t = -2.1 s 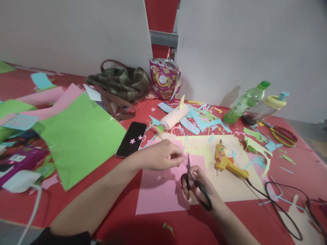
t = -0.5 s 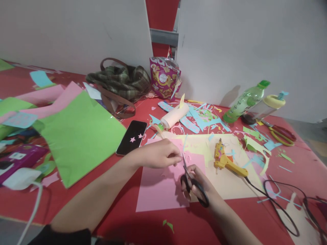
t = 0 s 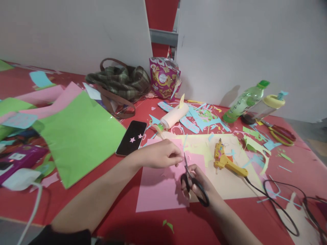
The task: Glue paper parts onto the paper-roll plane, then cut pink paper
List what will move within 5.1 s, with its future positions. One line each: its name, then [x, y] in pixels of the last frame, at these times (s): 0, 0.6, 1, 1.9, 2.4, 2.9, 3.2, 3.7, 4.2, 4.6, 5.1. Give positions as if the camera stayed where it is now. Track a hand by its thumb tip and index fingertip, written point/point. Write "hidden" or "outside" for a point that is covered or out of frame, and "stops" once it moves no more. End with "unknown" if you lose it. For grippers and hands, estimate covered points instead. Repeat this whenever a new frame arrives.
black-handled scissors: [189, 175] [190, 173] [193, 170] [196, 169] [195, 170] [196, 170] [204, 167] stops
small pink paper piece: [184, 159] [187, 158] [190, 156] [194, 157] [194, 157] [193, 158] [193, 168] [194, 176] [195, 171] [196, 169] [193, 167]
left hand: [181, 160]/[175, 168] [185, 159]/[178, 167] [189, 159]/[182, 168] [195, 158]/[186, 167] [193, 157]/[185, 167] [194, 157]/[183, 165] [192, 168]/[183, 176] [193, 176]/[183, 183] [192, 170]/[189, 179] [197, 170]/[187, 177] [194, 165]/[186, 171]
right hand: [194, 188]/[190, 178] [196, 185]/[192, 178] [199, 184]/[194, 174] [200, 179]/[197, 172] [198, 179]/[196, 172] [196, 177]/[198, 172] [201, 175]/[204, 170] [193, 175]/[203, 169] [192, 174]/[203, 169] [197, 170]/[208, 167] [194, 171]/[204, 166]

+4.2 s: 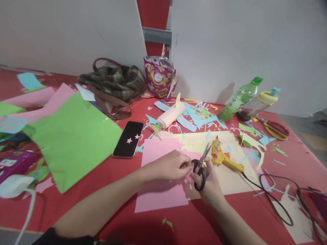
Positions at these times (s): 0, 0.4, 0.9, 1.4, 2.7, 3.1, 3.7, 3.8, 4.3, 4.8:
black-handled scissors: [201, 165] [204, 163] [202, 164] [188, 170] [188, 171] [189, 170] [189, 171] [189, 171] [189, 171] [192, 167]
small pink paper piece: [193, 169] [194, 167] [191, 165] [182, 146] [185, 154] [186, 153] [185, 154] [185, 154] [186, 154] [190, 155]
left hand: [189, 168]/[187, 177] [194, 168]/[185, 175] [191, 163]/[183, 170] [180, 147]/[171, 153] [182, 156]/[176, 162] [182, 155]/[177, 162] [183, 155]/[177, 162] [183, 155]/[178, 162] [186, 155]/[178, 163] [191, 155]/[182, 163]
right hand: [189, 172]/[201, 167] [194, 168]/[205, 165] [191, 169]/[202, 164] [192, 185]/[188, 171] [194, 187]/[188, 173] [197, 183]/[189, 173] [195, 182]/[191, 175] [194, 181]/[190, 174] [194, 181]/[191, 174] [196, 180]/[193, 173]

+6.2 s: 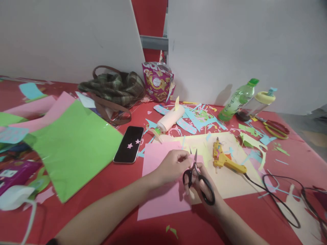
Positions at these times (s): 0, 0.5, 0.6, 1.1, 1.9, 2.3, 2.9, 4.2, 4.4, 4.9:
black-handled scissors: [195, 170] [195, 170] [195, 170] [195, 170] [203, 167] [205, 166] [206, 165] [193, 173] stops
small pink paper piece: [193, 160] [193, 159] [193, 159] [193, 160] [193, 165] [192, 175] [193, 171] [190, 157] stops
left hand: [192, 160]/[185, 167] [193, 158]/[189, 170] [193, 158]/[190, 170] [194, 158]/[191, 170] [194, 166]/[190, 175] [188, 180]/[182, 184] [192, 172]/[186, 180] [188, 157]/[187, 166] stops
right hand: [201, 182]/[194, 175] [200, 179]/[195, 174] [199, 179]/[195, 173] [195, 179]/[195, 174] [199, 173]/[203, 169] [193, 175]/[202, 167] [193, 173]/[204, 168] [197, 187]/[194, 177] stops

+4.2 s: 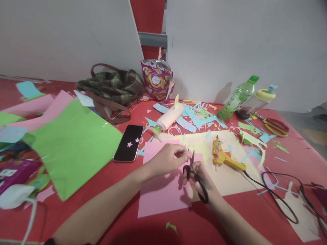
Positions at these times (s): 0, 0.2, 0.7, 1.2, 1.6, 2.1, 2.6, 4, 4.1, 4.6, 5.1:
left hand: [187, 155]/[187, 163] [188, 155]/[187, 163] [188, 155]/[187, 163] [188, 155]/[188, 163] [188, 155]/[187, 163] [189, 155]/[185, 164] [188, 157]/[182, 166] [193, 158]/[190, 168] stops

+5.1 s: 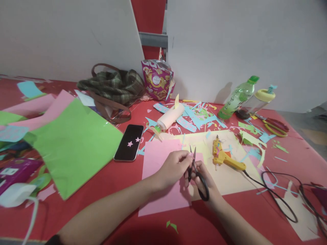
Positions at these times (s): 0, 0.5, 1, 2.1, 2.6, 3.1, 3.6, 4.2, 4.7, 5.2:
black-handled scissors: [194, 168] [194, 168] [194, 168] [206, 163] [206, 162] [206, 162] [196, 168] [192, 170] [197, 167] [206, 163]
small pink paper piece: [192, 157] [193, 156] [192, 156] [194, 172] [192, 169] [195, 168] [185, 147] [187, 152] [188, 153] [193, 169]
left hand: [193, 156]/[191, 168] [193, 156]/[190, 168] [193, 156]/[189, 168] [192, 176]/[190, 185] [187, 167]/[185, 173] [193, 167]/[189, 177] [186, 148]/[182, 159] [186, 151]/[183, 162] [186, 152]/[181, 163] [189, 167]/[184, 177]
right hand: [197, 179]/[193, 175] [196, 178]/[194, 175] [194, 177]/[195, 174] [194, 172]/[203, 166] [193, 171]/[204, 166] [194, 169]/[205, 166] [196, 179]/[197, 173] [198, 185]/[193, 178] [198, 178]/[197, 174] [194, 171]/[203, 166]

